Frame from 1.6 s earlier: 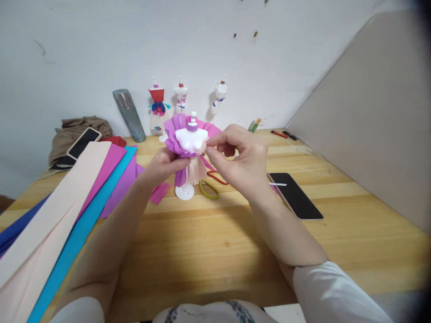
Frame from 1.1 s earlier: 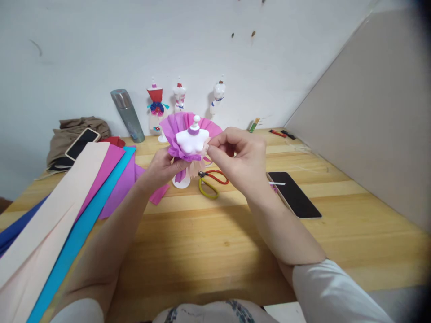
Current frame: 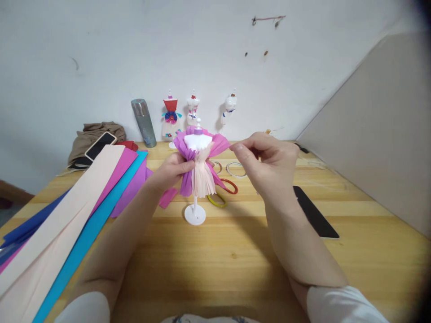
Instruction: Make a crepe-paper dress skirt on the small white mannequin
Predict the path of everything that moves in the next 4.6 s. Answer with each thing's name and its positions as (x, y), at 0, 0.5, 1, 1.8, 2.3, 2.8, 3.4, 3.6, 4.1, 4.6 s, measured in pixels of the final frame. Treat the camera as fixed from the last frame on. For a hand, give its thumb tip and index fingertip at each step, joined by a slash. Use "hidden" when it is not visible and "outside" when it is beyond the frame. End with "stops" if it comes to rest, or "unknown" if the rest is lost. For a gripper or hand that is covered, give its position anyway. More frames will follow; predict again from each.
small white mannequin with purple, pink and peach crepe-paper dress: (197, 161) (189, 164) (186, 164) (188, 160) (188, 159) (191, 160) (193, 158) (193, 158) (194, 158) (189, 158)
left hand: (197, 163)/(204, 155) (186, 161)/(197, 160) (184, 163)/(194, 161) (186, 153)/(192, 151) (186, 151)/(192, 149) (191, 153)/(196, 152) (198, 152)/(198, 155) (198, 152)/(197, 154) (198, 153)/(199, 153) (195, 150)/(192, 155)
right hand: (235, 145)/(236, 158) (233, 147)/(235, 160) (229, 150)/(231, 162) (224, 152)/(227, 165) (222, 153)/(227, 165) (212, 159)/(214, 169) (214, 159)/(215, 169) (212, 160)/(214, 169) (215, 159)/(215, 168) (220, 196)/(223, 191)

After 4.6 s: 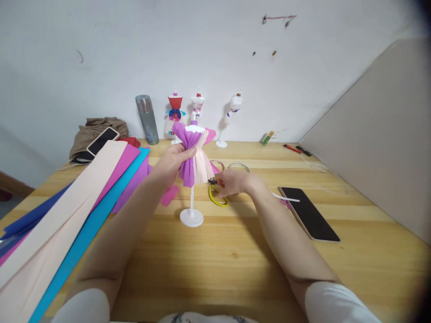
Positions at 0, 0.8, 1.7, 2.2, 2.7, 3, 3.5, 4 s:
small white mannequin with purple, pink and peach crepe-paper dress: (194, 155) (190, 156) (189, 164) (194, 163) (188, 142) stops
scissors with yellow and red handles: (215, 184) (220, 177) (260, 164) (260, 158) (225, 159) (218, 158) (215, 157) (212, 161)
left hand: (200, 148)/(197, 153) (197, 151)/(191, 158) (197, 162)/(187, 164) (203, 163)/(200, 162) (192, 139)/(192, 141) (190, 139)/(189, 144) (189, 140)/(188, 143) (193, 135)/(189, 141)
right hand: (222, 195)/(225, 190) (227, 182)/(226, 177) (252, 176)/(240, 150) (249, 167)/(247, 151) (210, 169)/(208, 156) (204, 168)/(206, 146) (210, 169)/(207, 145) (211, 174)/(206, 148)

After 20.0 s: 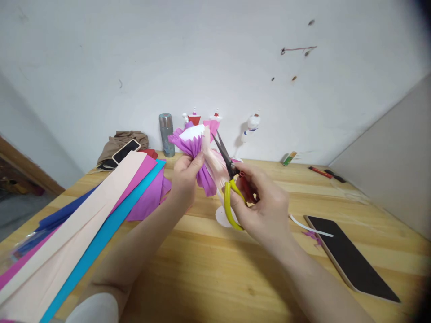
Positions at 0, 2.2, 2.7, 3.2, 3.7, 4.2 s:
small white mannequin with purple, pink and peach crepe-paper dress: hidden hidden (201, 157) (203, 157) (210, 157) (205, 159)
scissors with yellow and red handles: (232, 172) (224, 174) (228, 171) (227, 177) (290, 160) (245, 172)
right hand: (230, 188)/(228, 168) (225, 188)/(220, 171) (230, 185)/(225, 167) (235, 188)/(223, 171) (258, 181)/(274, 150) (230, 183)/(232, 170)

